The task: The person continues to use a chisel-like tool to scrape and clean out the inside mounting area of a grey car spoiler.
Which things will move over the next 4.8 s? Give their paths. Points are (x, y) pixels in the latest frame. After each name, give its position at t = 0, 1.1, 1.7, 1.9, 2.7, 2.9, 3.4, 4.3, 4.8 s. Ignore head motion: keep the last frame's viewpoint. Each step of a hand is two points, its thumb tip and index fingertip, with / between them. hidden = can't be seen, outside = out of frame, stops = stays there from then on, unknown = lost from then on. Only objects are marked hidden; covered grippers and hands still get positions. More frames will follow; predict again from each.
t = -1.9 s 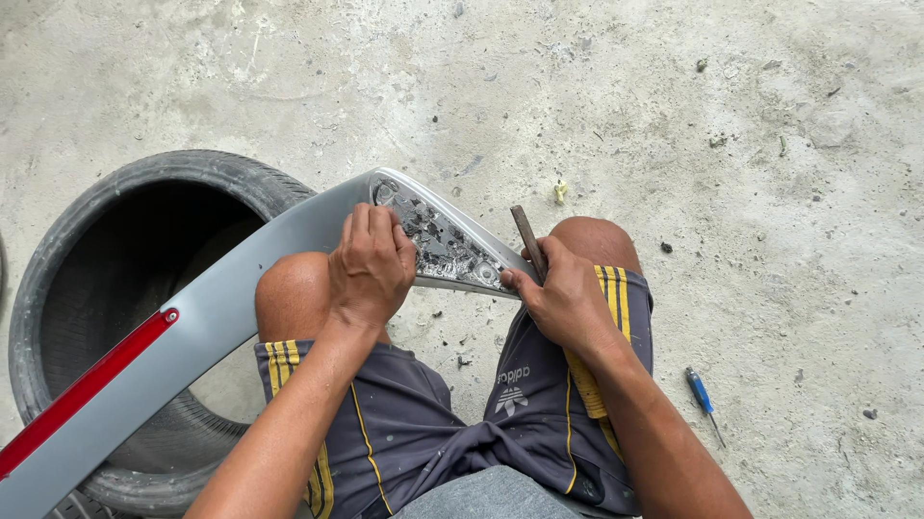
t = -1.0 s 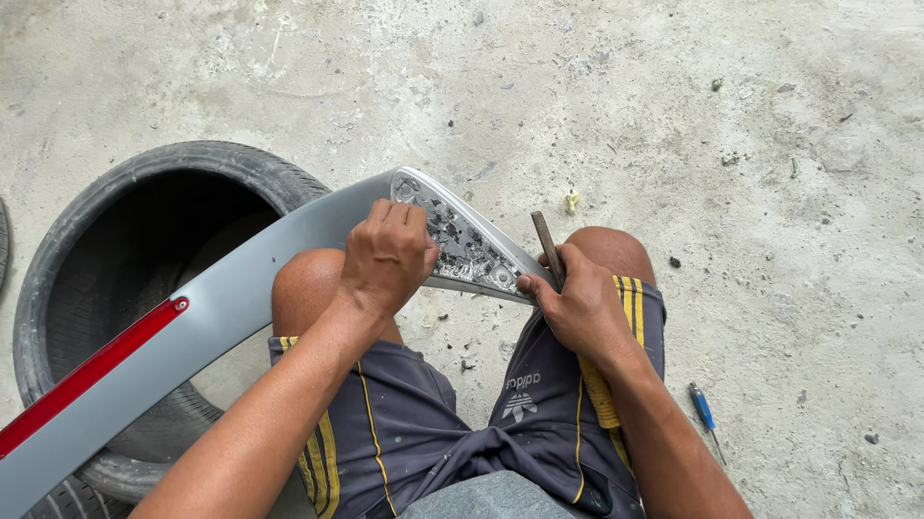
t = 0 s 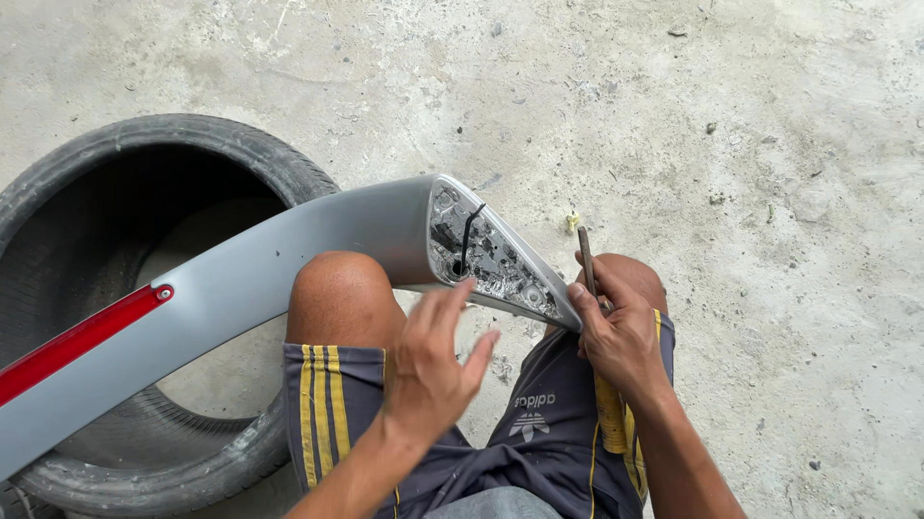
grey car spoiler with red brake light: (245, 277) (227, 279) (237, 253) stops
chisel with yellow handle: (595, 300) (520, 292) (509, 301) (505, 298) (494, 288) (497, 290) (490, 281) (490, 287) (484, 279)
left hand: (502, 351)/(484, 301) (420, 178)/(394, 168) (436, 187)/(409, 211) (440, 181)/(410, 210) (432, 187)/(394, 211) stops
right hand: (574, 293)/(573, 263) (522, 313)/(511, 263) (489, 303)/(472, 257) (487, 302)/(469, 259) (490, 298)/(476, 256) (486, 300)/(469, 255) (477, 292)/(465, 248) (479, 290)/(456, 251) (472, 285)/(449, 243)

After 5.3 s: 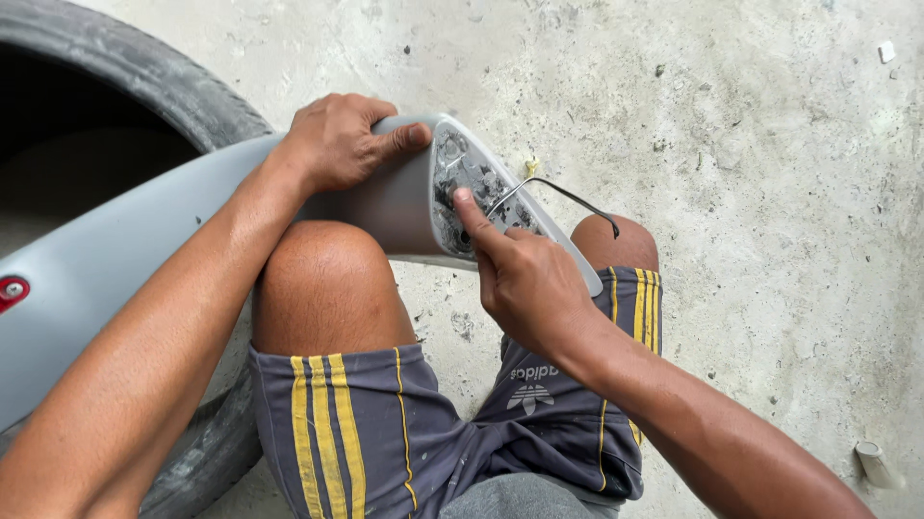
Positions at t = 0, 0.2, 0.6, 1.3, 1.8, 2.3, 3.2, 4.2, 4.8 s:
grey car spoiler with red brake light: (147, 228) (148, 218) (145, 218) (143, 217) (150, 215) (144, 219) (171, 217) (157, 214) (145, 212)
chisel with yellow handle: (505, 262) (583, 349) (526, 264) (520, 263) (511, 258) (499, 260) (542, 250) (587, 262) (563, 240)
left hand: (438, 128)/(380, 155) (442, 121)/(395, 152) (442, 121)/(394, 151) (435, 128)/(368, 152) (437, 129)/(371, 152) (435, 128)/(372, 153) (470, 208)/(475, 177) (435, 103)/(404, 144) (433, 100)/(404, 143)
right hand: (487, 252)/(462, 196) (485, 230)/(463, 182) (507, 261)/(478, 210) (503, 260)/(473, 215) (492, 258)/(461, 210) (481, 248)/(452, 199) (524, 253)/(519, 193) (526, 253)/(488, 201) (502, 225)/(469, 174)

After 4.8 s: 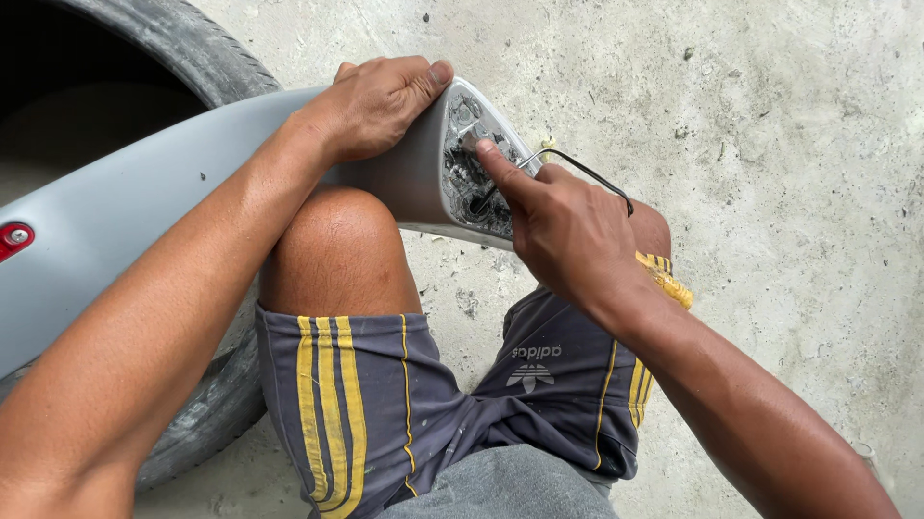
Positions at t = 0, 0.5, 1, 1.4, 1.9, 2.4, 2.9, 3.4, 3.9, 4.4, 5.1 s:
grey car spoiler with red brake light: (156, 180) (154, 185) (152, 176) (151, 180) (156, 185) (156, 185) (167, 183) (173, 186) (177, 183) (168, 191) (165, 182)
chisel with yellow handle: (575, 228) (578, 246) (541, 236) (569, 359) (560, 359) (555, 374) (535, 367) (526, 361) (557, 366) (534, 347) (631, 273)
left hand: (449, 79)/(417, 122) (450, 81)/(420, 125) (452, 79)/(412, 123) (452, 80)/(417, 125) (452, 76)/(417, 122) (454, 79)/(415, 123) (452, 82)/(421, 122) (451, 79)/(417, 119) (450, 76)/(407, 115) (447, 71)/(412, 114) (466, 153)/(456, 148)
right hand: (513, 210)/(481, 157) (516, 227)/(479, 172) (504, 215)/(481, 161) (491, 240)/(467, 184) (481, 227)/(463, 170) (479, 239)/(460, 188) (472, 224)/(457, 173) (471, 212)/(455, 164) (488, 227)/(479, 179) (468, 198)/(458, 150) (584, 230)/(614, 219)

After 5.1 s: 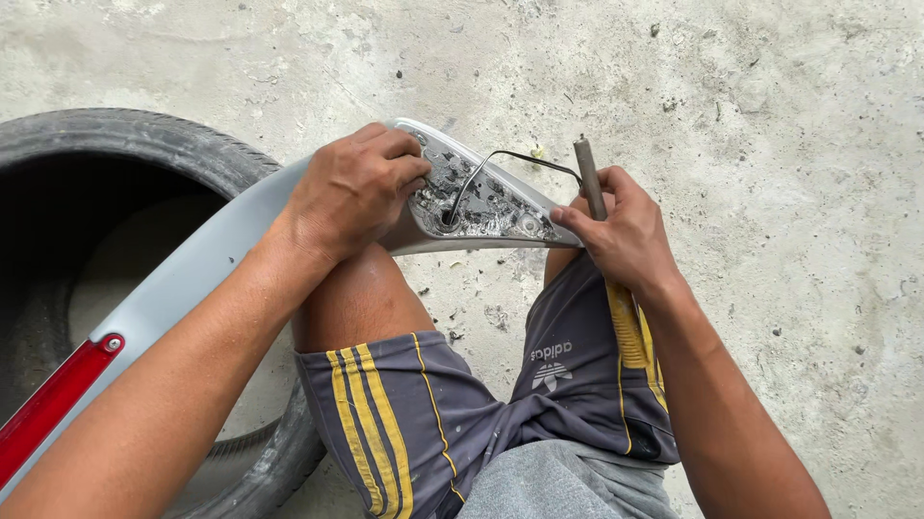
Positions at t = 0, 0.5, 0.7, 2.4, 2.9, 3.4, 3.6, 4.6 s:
grey car spoiler with red brake light: (199, 268) (241, 224) (246, 322) (19, 381) (74, 356) (114, 324) (15, 423) (133, 282)
chisel with yellow handle: (608, 252) (598, 266) (602, 266) hidden hidden (573, 186) (532, 161) (582, 227)
left hand: (429, 186)/(420, 184) (432, 177)/(411, 172) (403, 175)/(379, 174) outside outside outside outside outside
right hand: (553, 224)/(580, 207) (547, 233)/(573, 229) (546, 233)/(571, 228) unknown

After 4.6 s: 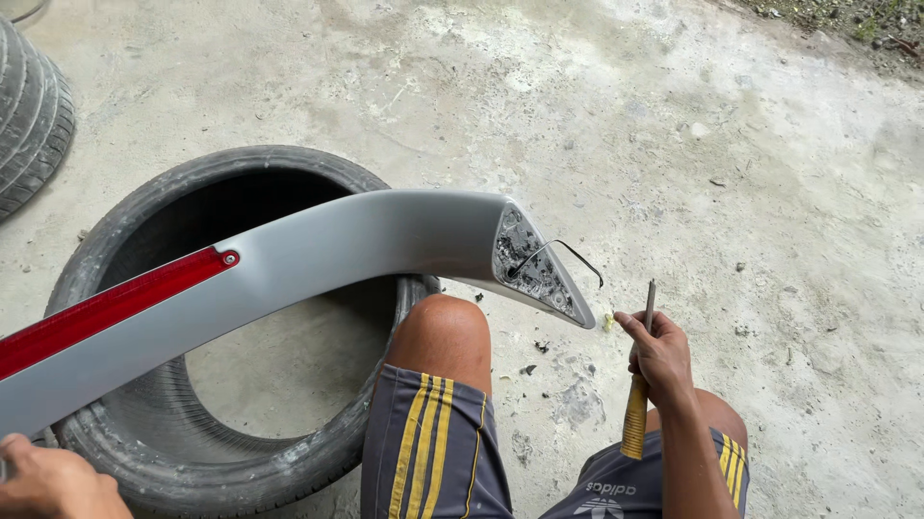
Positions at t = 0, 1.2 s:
grey car spoiler with red brake light: (289, 262) (352, 254)
chisel with yellow handle: (641, 368) (687, 405)
left hand: (2, 445)/(20, 471) (534, 241)/(524, 244)
right hand: (622, 322)/(627, 332) (675, 353)/(667, 369)

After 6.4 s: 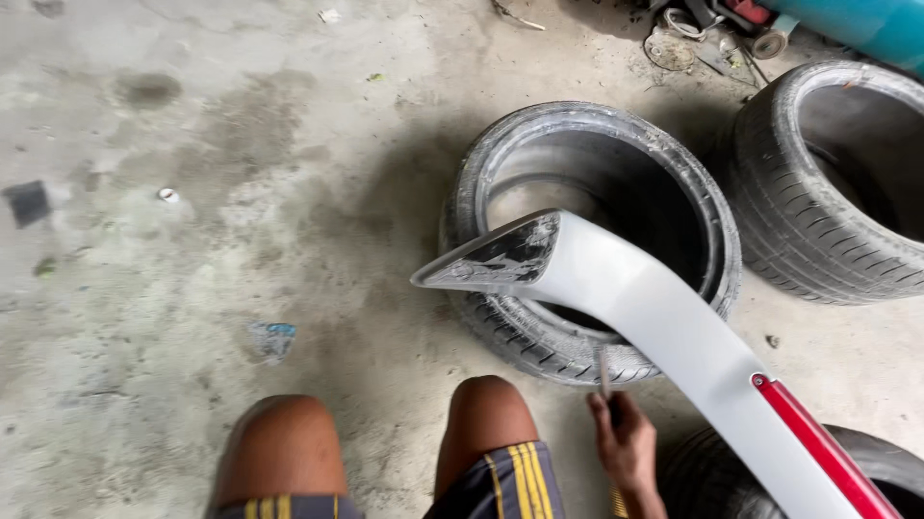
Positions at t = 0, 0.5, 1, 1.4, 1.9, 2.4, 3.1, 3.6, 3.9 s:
grey car spoiler with red brake light: (693, 339) (693, 339) (693, 339) (724, 347) (736, 376) (741, 380) (709, 349) (631, 317) (608, 315)
chisel with yellow handle: (611, 418) (599, 397) (598, 383) (593, 404) (586, 406) (585, 401) (568, 406) (507, 398) (435, 306)
right hand: (600, 407)/(604, 421) (583, 393)/(584, 398) (573, 374)/(583, 388) (574, 384)/(573, 405) (569, 377)/(568, 399) (569, 369)/(567, 396) (568, 375)/(556, 399) (518, 369)/(504, 384) (454, 292)/(479, 314)

